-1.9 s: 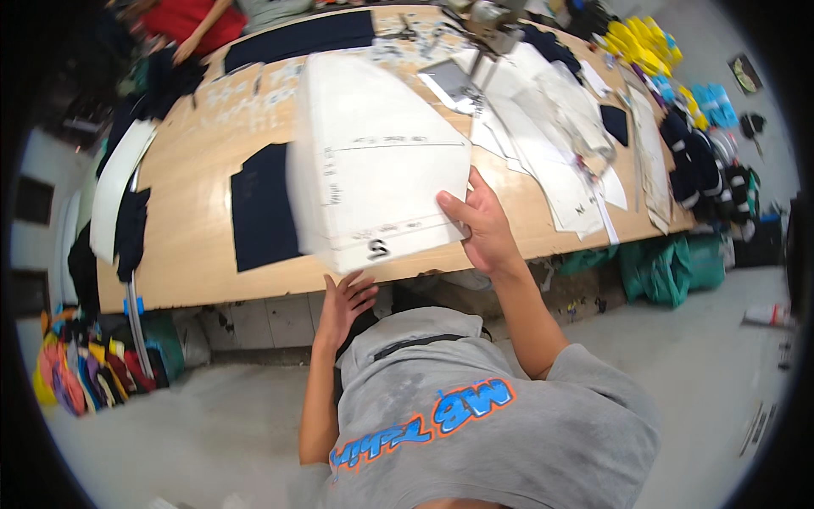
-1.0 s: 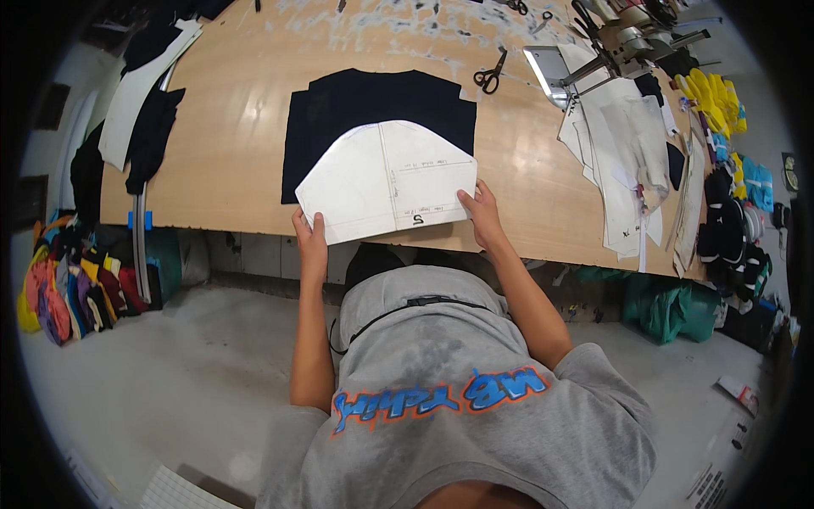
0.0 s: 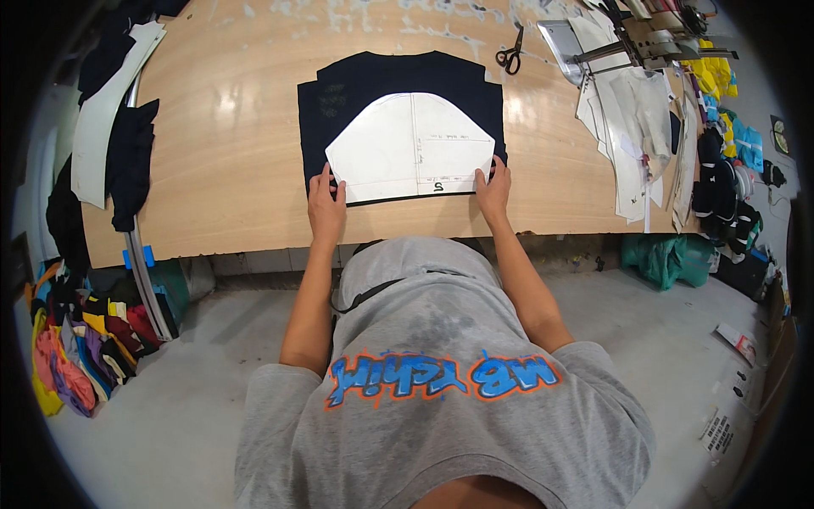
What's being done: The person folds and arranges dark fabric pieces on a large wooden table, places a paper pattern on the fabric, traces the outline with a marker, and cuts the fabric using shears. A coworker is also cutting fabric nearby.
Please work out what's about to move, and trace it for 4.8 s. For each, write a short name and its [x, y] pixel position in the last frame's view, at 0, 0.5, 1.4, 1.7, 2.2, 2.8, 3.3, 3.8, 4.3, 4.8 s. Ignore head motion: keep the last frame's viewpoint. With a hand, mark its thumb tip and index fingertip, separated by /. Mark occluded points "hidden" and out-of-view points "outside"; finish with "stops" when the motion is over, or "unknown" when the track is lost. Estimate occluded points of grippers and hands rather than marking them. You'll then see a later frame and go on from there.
light blue marker: hidden hidden hidden hidden hidden hidden hidden outside outside [492, 130]
left hand: [342, 185]/[329, 166] [342, 196]/[334, 178] [385, 225]/[377, 228] [394, 225]/[386, 229] [402, 223]/[397, 231] [427, 235]/[413, 237] [438, 253]/[414, 249] [444, 243]/[417, 244] [440, 246]/[417, 245] [431, 235]/[408, 229]
right hand: [477, 172]/[495, 156] [483, 180]/[495, 165] [478, 204]/[482, 206] [484, 204]/[487, 207] [506, 174]/[507, 182] [526, 1]/outside outside outside outside [494, 131]/[490, 126]

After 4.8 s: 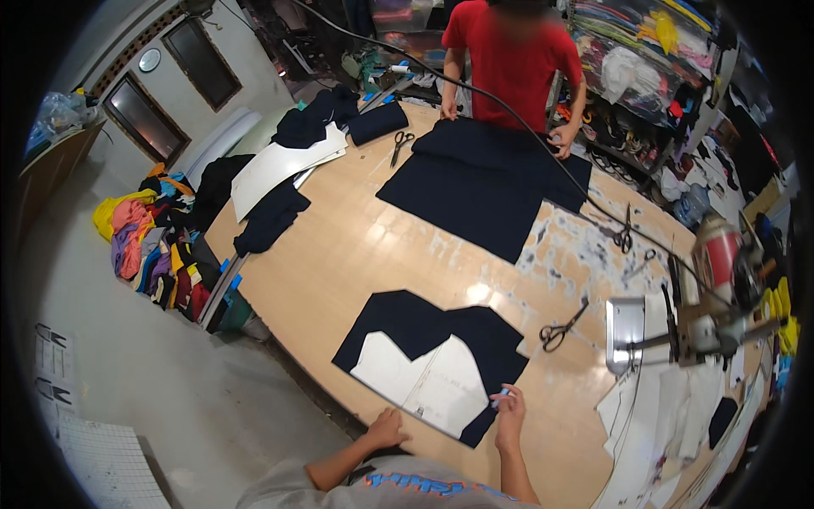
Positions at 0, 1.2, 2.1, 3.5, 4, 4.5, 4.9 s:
light blue marker: [504, 392] [461, 444] [400, 482] [385, 498] [399, 486] [452, 474] [472, 433]
left hand: [408, 439]/[397, 423] [388, 346]/[389, 339] [417, 288]/[416, 286] [392, 342]/[399, 322] [392, 340]/[400, 321] [383, 338]/[390, 322] [359, 369]/[360, 353]
right hand: [504, 394]/[505, 388] [463, 446]/[464, 436] [398, 485]/[404, 479] [382, 497]/[387, 493] [397, 488]/[400, 484] [447, 471]/[451, 470] [468, 435]/[477, 428]

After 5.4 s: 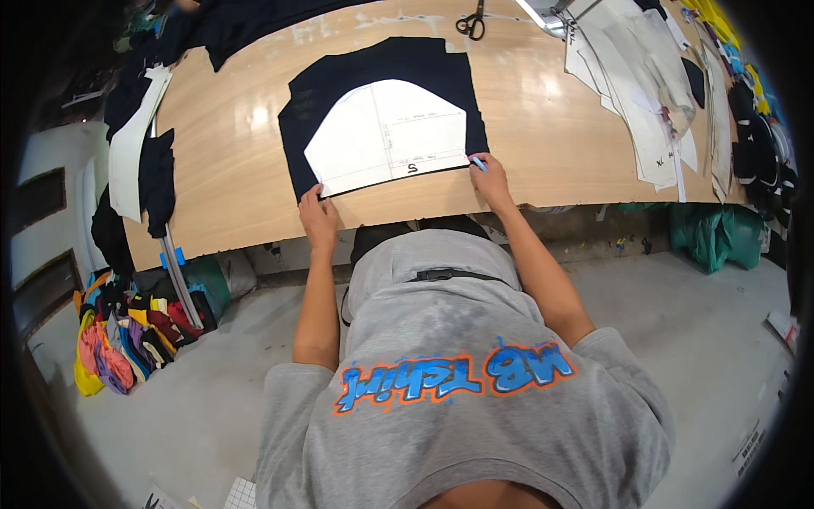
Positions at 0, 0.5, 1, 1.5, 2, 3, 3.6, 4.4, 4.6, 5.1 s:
light blue marker: [478, 163] [476, 167] [479, 169] [478, 169] [480, 170] [478, 136] [471, 128] [465, 152] [470, 163] [493, 169]
left hand: [328, 200]/[320, 185] [326, 200]/[318, 187] [327, 199]/[319, 188] [328, 200]/[319, 187] [329, 202]/[321, 189] [444, 169]/[448, 128] [455, 170]/[453, 122] [452, 168]/[455, 121] unknown
right hand: [472, 167]/[470, 161] [470, 171]/[468, 164] [470, 170]/[468, 161] [471, 171]/[470, 161] [472, 171]/[470, 161] [474, 136]/[477, 133] [467, 125]/[475, 127] [466, 157]/[472, 156] [471, 167]/[475, 167] [491, 169]/[496, 166]

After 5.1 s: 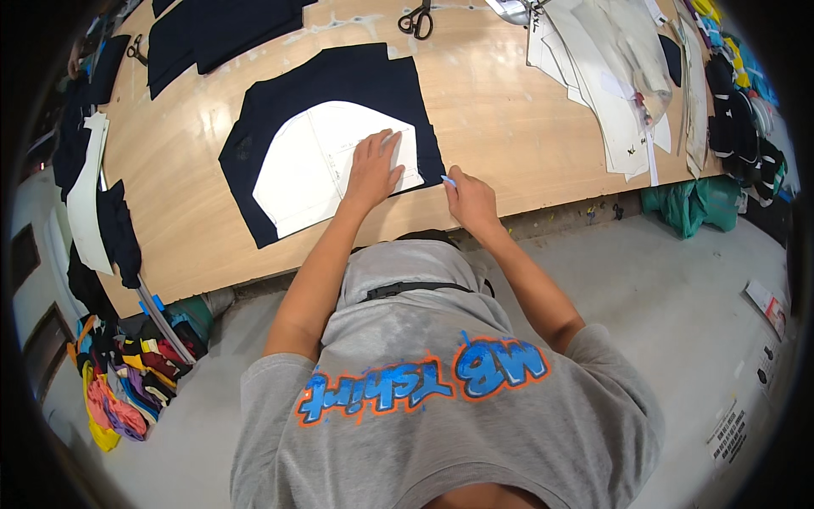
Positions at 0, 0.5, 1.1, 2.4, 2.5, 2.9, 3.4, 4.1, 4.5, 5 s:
light blue marker: [449, 182] [388, 115] [313, 107] [428, 130] [430, 130] [452, 146] [350, 114] [324, 105] [297, 129] [302, 145]
left hand: [402, 170]/[398, 133] [356, 151]/[334, 119] [374, 173]/[336, 124] [375, 174]/[337, 115] [375, 173]/[337, 115] [352, 159]/[329, 126] [342, 192]/[333, 140] [327, 192]/[341, 146] [329, 187]/[339, 150] [342, 170]/[341, 146]
right hand: [447, 183]/[452, 178] [383, 120]/[387, 113] [315, 108]/[314, 104] [426, 130]/[429, 128] [428, 130]/[431, 127] [446, 147]/[447, 142] [344, 118]/[348, 115] [322, 106]/[327, 104] [296, 132]/[297, 126] [280, 176]/[276, 168]

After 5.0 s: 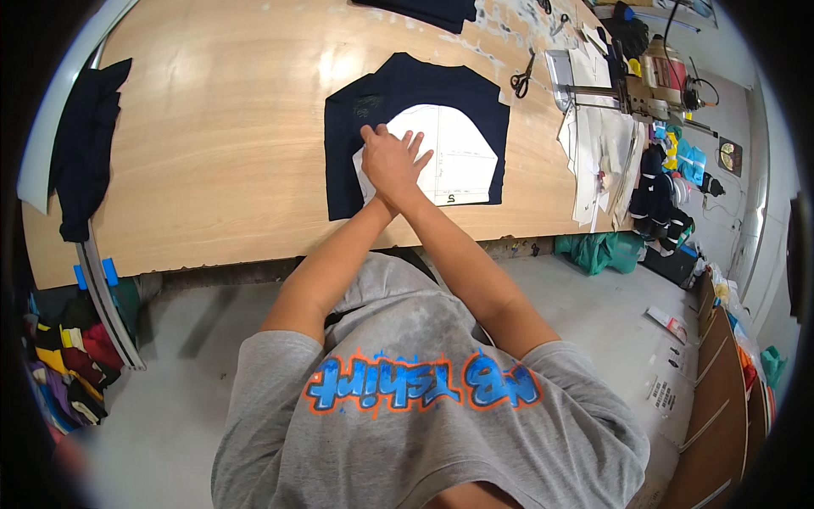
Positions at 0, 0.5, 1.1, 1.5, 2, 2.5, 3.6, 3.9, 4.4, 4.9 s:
light blue marker: [419, 132] [428, 151] [365, 186] [354, 162] [352, 168] [351, 176] [408, 242] [412, 244] [378, 196] [365, 192]
left hand: [412, 168]/[423, 147] [412, 180]/[426, 155] [383, 162]/[421, 149] [379, 162]/[428, 146] [377, 161]/[426, 148] [377, 157]/[426, 148] [356, 170]/[366, 155] [329, 211]/[330, 188] [343, 197]/[360, 172] [344, 191]/[364, 164]
right hand: [375, 150]/[372, 140] [418, 153]/[422, 152] [363, 189]/[367, 182] [349, 177]/[350, 164] [352, 193]/[346, 174] [355, 199]/[350, 186] [405, 243]/[409, 242] [410, 246]/[415, 244] [375, 200]/[381, 195] [364, 195]/[369, 187]

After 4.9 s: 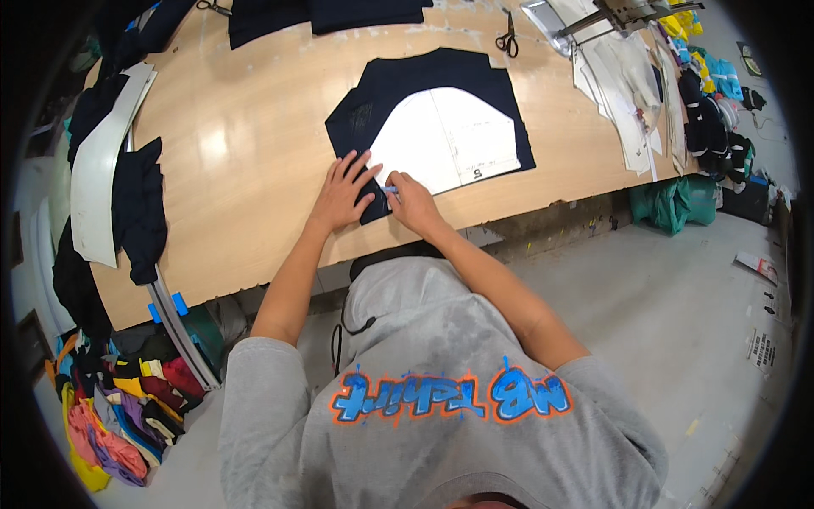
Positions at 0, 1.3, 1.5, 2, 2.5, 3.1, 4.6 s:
white paper sleeve pattern marked S: [443, 141] [443, 141] [443, 141] [443, 141] [443, 141] [444, 143] [557, 128]
light blue marker: [389, 190] [383, 183] [389, 199] [394, 203] [422, 220] [471, 197] [581, 103]
left hand: [372, 194]/[381, 165] [373, 205]/[384, 164] [373, 205]/[385, 164] [374, 206]/[386, 164] [374, 198]/[384, 163] [370, 162]/[355, 148] [449, 183]/[437, 159]
right hand: [389, 193]/[392, 184] [387, 197]/[383, 188] [391, 203]/[390, 196] [391, 208]/[394, 201] [421, 220]/[427, 219] [471, 197]/[469, 196] [578, 101]/[580, 108]

